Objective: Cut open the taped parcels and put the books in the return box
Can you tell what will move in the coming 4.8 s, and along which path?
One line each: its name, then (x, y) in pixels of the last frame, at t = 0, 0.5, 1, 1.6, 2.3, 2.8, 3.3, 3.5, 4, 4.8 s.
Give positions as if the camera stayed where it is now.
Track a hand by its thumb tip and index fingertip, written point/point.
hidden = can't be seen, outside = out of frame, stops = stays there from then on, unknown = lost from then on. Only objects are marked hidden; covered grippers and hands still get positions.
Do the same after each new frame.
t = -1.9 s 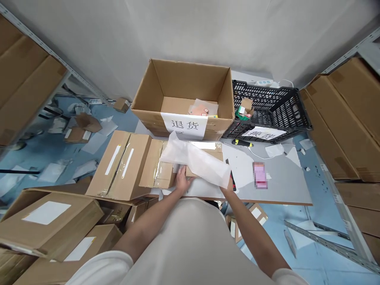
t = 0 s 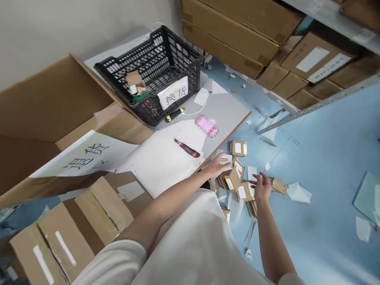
small taped cardboard parcel with white label: (113, 204) (113, 204) (115, 206) (145, 173) (158, 166) (156, 167) (158, 169) (159, 168) (157, 167) (158, 164)
left hand: (231, 166)/(225, 153) (148, 208)/(151, 205) (113, 231)/(122, 222) (131, 198)/(126, 192) unknown
right hand: (259, 176)/(260, 173) (148, 173)/(145, 166) (106, 185)/(103, 181) (162, 166)/(165, 162) (177, 168)/(174, 155) (170, 158)/(171, 158) (173, 154)/(173, 155) (181, 168)/(176, 157) (169, 156)/(173, 156) (176, 164)/(171, 154)

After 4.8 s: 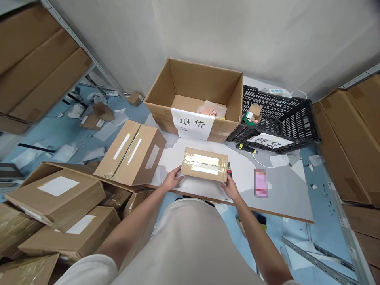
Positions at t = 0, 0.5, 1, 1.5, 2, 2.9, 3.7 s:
red and black utility knife: (229, 170) (229, 170) (229, 170) (229, 170) (229, 170) hidden (194, 165)
left hand: (184, 177)/(183, 167) (184, 163)/(182, 168) (178, 169)/(179, 168) (183, 179)/(184, 175) (185, 158)/(181, 167) (192, 178)/(196, 171) (192, 176)/(196, 170)
right hand: (220, 183)/(222, 172) (224, 166)/(221, 170) unknown

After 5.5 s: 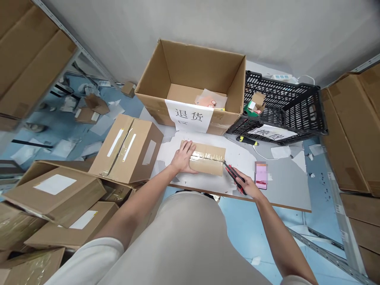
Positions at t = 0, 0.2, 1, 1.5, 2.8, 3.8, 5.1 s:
small taped cardboard parcel with white label: (204, 159) (203, 159) (202, 157) (201, 159) (198, 160) (198, 161) (201, 167)
red and black utility knife: (235, 177) (233, 176) (240, 182) (228, 166) (225, 155) (235, 177) (228, 174)
left hand: (196, 173)/(196, 146) (196, 174)/(196, 147) (199, 165)/(193, 145) (181, 162)/(181, 163) (180, 164)/(174, 162) (196, 176)/(194, 149) (181, 164)/(183, 161)
right hand: (236, 178)/(233, 168) (236, 180)/(233, 170) (239, 180)/(237, 176) (226, 158)/(226, 156) (229, 154)/(226, 151) (234, 175)/(229, 169) (229, 167)/(227, 166)

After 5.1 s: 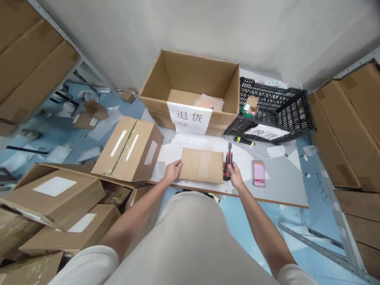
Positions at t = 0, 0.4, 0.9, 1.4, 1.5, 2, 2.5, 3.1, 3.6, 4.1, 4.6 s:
small taped cardboard parcel with white label: (201, 165) (201, 167) (204, 156) stops
red and black utility knife: (228, 162) (226, 174) (234, 155) (227, 151) (226, 151) (199, 153) (203, 152) (238, 160) (235, 169) (233, 168) (237, 175)
left hand: (182, 163)/(184, 160) (179, 180)/(183, 171) (187, 161)/(182, 153) (187, 153)/(183, 152) (191, 156)/(186, 150) (196, 166)/(200, 163) (196, 165)/(199, 161) (197, 164)/(199, 160) (200, 169)/(198, 144) (200, 166)/(198, 143) (200, 166)/(198, 142)
right hand: (228, 164)/(226, 163) (227, 175)/(225, 175) (234, 157)/(232, 157) (228, 152)/(227, 153) (227, 153)/(226, 153) (203, 156)/(204, 155) (209, 153)/(207, 152) (248, 164)/(246, 162) (237, 170)/(234, 170) (237, 170)/(234, 171) (238, 175)/(234, 175)

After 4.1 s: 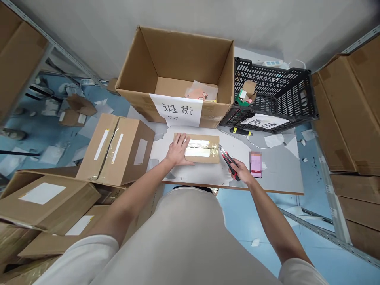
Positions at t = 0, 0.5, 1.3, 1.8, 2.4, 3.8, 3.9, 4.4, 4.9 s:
small taped cardboard parcel with white label: (197, 149) (197, 150) (197, 148) (196, 156) (196, 154) (191, 158) stops
red and black utility knife: (229, 163) (233, 171) (227, 168) (218, 151) (213, 179) (226, 170) (227, 176) (225, 175) (225, 184)
left hand: (194, 163)/(190, 139) (194, 163)/(190, 138) (181, 138)/(181, 131) (181, 171)/(180, 171) (190, 138)/(191, 129) (189, 175)/(185, 148) stops
right hand: (233, 166)/(230, 166) (234, 171)/(230, 170) (228, 170)/(225, 167) (219, 149)/(219, 148) (216, 178)/(214, 177) (228, 173)/(226, 172) (227, 174)/(225, 173) (227, 177)/(226, 178) (228, 187)/(226, 185)

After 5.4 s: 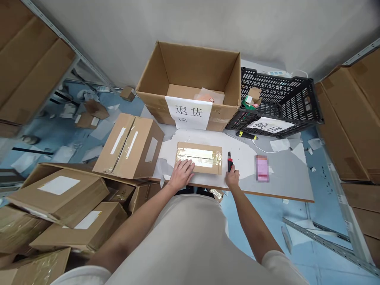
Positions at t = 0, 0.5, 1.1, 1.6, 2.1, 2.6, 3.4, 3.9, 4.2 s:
left hand: (193, 175)/(196, 165) (193, 173)/(195, 166) (185, 177)/(186, 151) (179, 173)/(183, 148) (189, 166)/(191, 163) (186, 176)/(181, 152) (184, 179)/(179, 148) stops
right hand: (227, 172)/(232, 165) (207, 158)/(205, 149) (207, 157)/(203, 147) (205, 172)/(203, 165) (205, 168)/(202, 169) (217, 166)/(223, 154) (196, 170)/(194, 159) (203, 163)/(204, 164) (211, 145)/(209, 146)

